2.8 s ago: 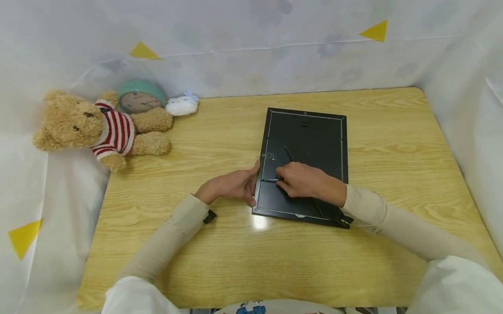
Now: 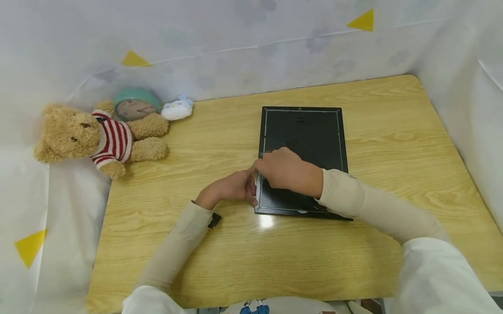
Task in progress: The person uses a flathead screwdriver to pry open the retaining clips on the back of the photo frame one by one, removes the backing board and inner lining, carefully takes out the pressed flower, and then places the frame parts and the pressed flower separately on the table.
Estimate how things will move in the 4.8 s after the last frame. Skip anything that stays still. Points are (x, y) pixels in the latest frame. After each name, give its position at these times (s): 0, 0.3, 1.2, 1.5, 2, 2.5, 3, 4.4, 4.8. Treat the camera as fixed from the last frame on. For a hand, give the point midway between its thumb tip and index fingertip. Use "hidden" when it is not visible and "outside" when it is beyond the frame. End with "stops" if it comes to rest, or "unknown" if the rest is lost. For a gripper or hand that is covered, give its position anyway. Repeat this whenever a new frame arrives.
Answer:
yellow-handled screwdriver: hidden (281, 167) (313, 170) (313, 174) (318, 179) (317, 192) (315, 198) (278, 157) (277, 156)
black photo frame: (303, 161) (303, 161) (302, 162) (302, 163) (304, 170) (303, 181) (302, 190) (301, 179) (301, 179)
black backing board with stand: (303, 161) (303, 161) (302, 162) (302, 163) (304, 170) (303, 181) (302, 190) (301, 179) (301, 179)
left hand: (262, 182) (262, 178) (267, 117) (267, 118) (258, 129) (255, 144) (254, 149) (256, 159) (257, 158)
right hand: (269, 174) (279, 171) (305, 170) (306, 172) (310, 178) (311, 190) (307, 194) (278, 160) (279, 160)

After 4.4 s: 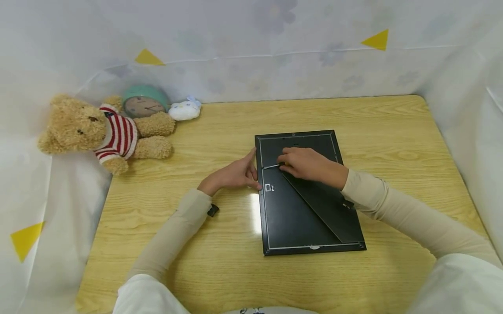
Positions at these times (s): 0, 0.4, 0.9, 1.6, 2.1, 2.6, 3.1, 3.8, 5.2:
yellow-handled screwdriver: (283, 165) (282, 164) (279, 164) hidden hidden hidden hidden (307, 191) (333, 177)
black photo frame: (305, 189) (305, 189) (306, 189) (305, 189) (306, 189) (306, 189) (305, 189) (306, 191) (319, 184)
black backing board with stand: (305, 189) (305, 189) (306, 189) (305, 189) (306, 189) (306, 189) (305, 189) (306, 191) (319, 184)
left hand: (262, 165) (262, 165) (264, 165) (266, 175) (267, 178) (265, 184) (264, 165) (260, 142) (255, 165)
right hand: (283, 168) (284, 168) (283, 164) (266, 160) (253, 159) (244, 160) (265, 159) (303, 194) (334, 176)

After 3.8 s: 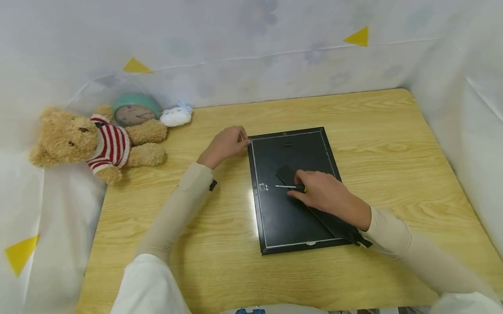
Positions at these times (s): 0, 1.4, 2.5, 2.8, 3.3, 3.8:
yellow-handled screwdriver: (299, 188) (324, 173) (335, 166) (330, 164) (291, 179) (287, 178)
black photo frame: (299, 188) (311, 180) (323, 175) stops
black backing board with stand: (299, 188) (311, 180) (323, 175) stops
left hand: (251, 143) (248, 166) (263, 186) (263, 183) stops
right hand: (295, 191) (325, 171) (335, 165) (326, 164) (293, 179) (288, 181)

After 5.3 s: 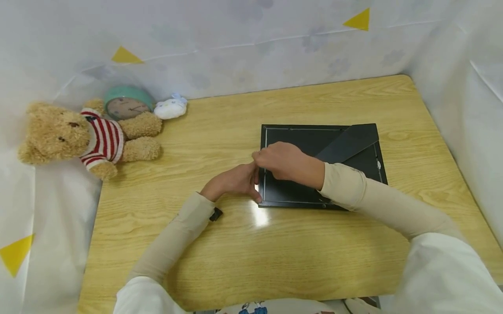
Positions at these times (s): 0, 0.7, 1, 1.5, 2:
yellow-handled screwdriver: hidden hidden hidden (274, 164) (312, 102)
right hand: (271, 165) (254, 162) (250, 161) (274, 161) (308, 108)

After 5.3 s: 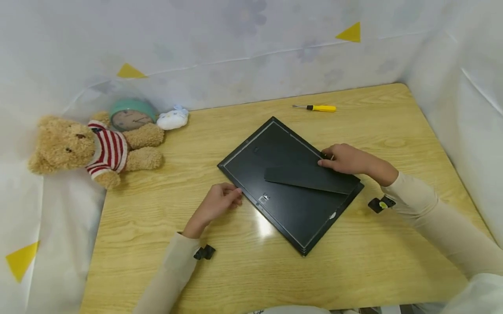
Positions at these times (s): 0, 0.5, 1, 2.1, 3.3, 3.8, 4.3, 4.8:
black photo frame: (291, 181) (270, 183) (262, 181) (261, 183) stops
black backing board with stand: (291, 181) (270, 183) (262, 181) (261, 183) (260, 183) (261, 180) (262, 178) (261, 172)
left hand: (244, 192) (229, 177) (224, 165) (224, 183) (224, 185) (227, 187) (227, 185) (224, 181)
right hand: (321, 164) (311, 175) (305, 184) (286, 194) (276, 197) (276, 197) (279, 195) (301, 193)

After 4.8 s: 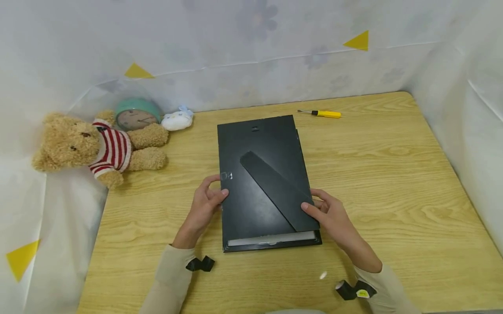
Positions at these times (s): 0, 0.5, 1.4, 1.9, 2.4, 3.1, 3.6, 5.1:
black backing board with stand: (266, 175) (279, 178) (343, 173) (351, 168) (345, 156) (347, 144) (344, 142) (345, 140)
right hand: (305, 198) (322, 196) (388, 196) (394, 190) (387, 177) (391, 163) (391, 158) (301, 157)

